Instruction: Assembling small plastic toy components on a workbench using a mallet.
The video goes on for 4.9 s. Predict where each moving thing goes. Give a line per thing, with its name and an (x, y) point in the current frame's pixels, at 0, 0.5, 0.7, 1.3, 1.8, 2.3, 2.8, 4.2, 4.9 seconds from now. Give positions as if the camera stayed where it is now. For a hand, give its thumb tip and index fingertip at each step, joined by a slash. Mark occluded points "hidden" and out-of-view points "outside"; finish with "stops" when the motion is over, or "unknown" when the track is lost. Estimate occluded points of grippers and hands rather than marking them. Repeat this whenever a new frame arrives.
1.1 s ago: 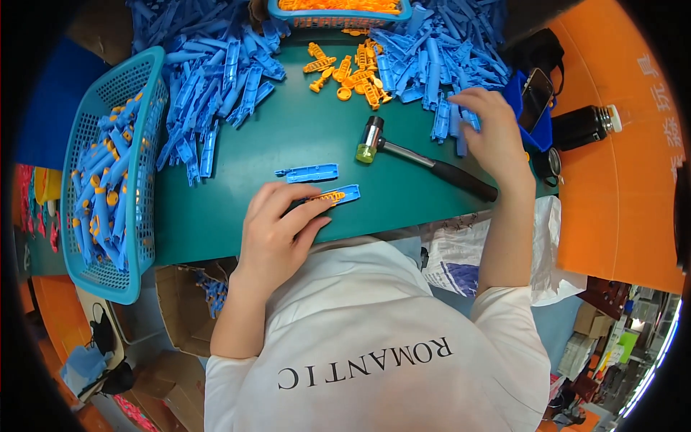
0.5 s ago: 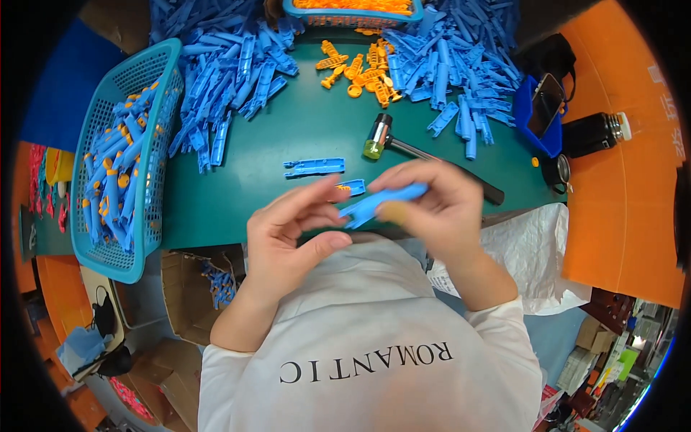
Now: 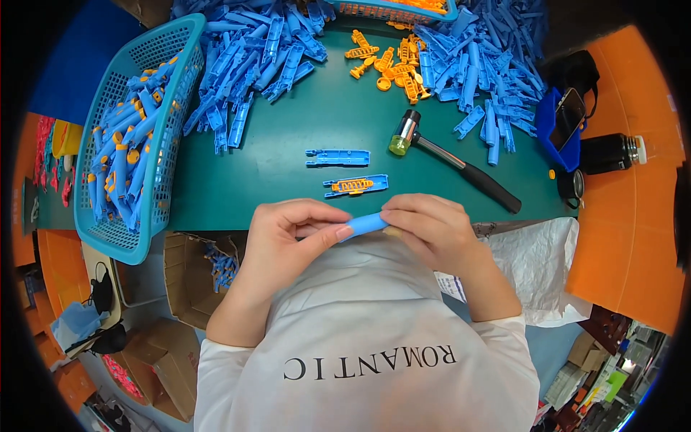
blue shell half with orange insert: (357, 186) (355, 190) (354, 190) (357, 188) (354, 184) (356, 185) (382, 218) (396, 294) (334, 204)
blue plastic cover half: (367, 224) (357, 182) (355, 183) (357, 182) (355, 177) (359, 178) (383, 211) (396, 288) (334, 199)
mallet with black handle: (453, 162) (453, 162) (453, 162) (453, 162) (448, 200) (410, 210) (468, 165) stops
left hand: (341, 228)/(340, 214) (337, 199)/(331, 164) (332, 198)/(329, 161) (340, 203)/(351, 182) (337, 197)/(352, 177) (330, 192)/(325, 152) (346, 220)/(344, 208) (359, 293)/(358, 284) (334, 217)/(328, 196)
right hand: (390, 229)/(388, 214) (388, 193)/(382, 177) (385, 192)/(379, 179) (417, 177)/(416, 158) (448, 207)/(436, 173) (409, 211)/(392, 177) (438, 185)/(441, 151) (379, 302)/(372, 283) (405, 139)/(408, 121)

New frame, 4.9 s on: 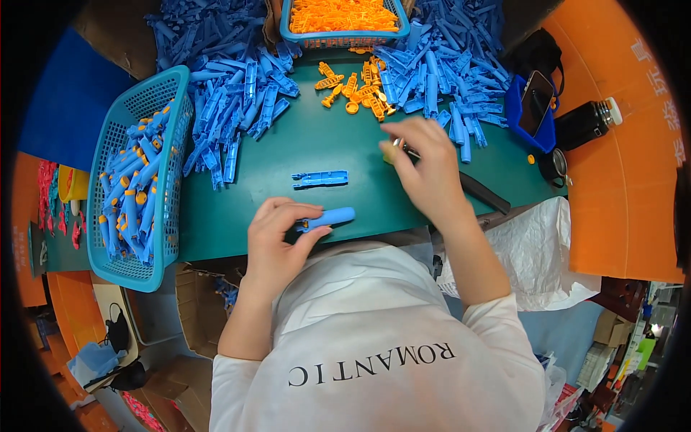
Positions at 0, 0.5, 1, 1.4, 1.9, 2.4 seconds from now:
blue shell half with orange insert: (325, 221) (307, 213) (324, 219) (329, 216) (332, 221) (334, 224)
blue plastic cover half: (325, 217) (307, 208) (326, 213) (331, 211) (333, 217) (335, 219)
round orange cap: (352, 107) (362, 143) (370, 179) (372, 178) (378, 180) (363, 178)
left hand: (327, 233)/(318, 215) (326, 220)/(321, 202) (332, 221)/(323, 199) (341, 221)/(329, 201) (345, 227)/(335, 208) (347, 230)/(335, 203)
right hand: (381, 153)/(381, 136) (370, 152)/(368, 144) (379, 191)/(373, 168) (383, 185)/(374, 167) (377, 190)/(377, 175) (366, 217)/(359, 180)

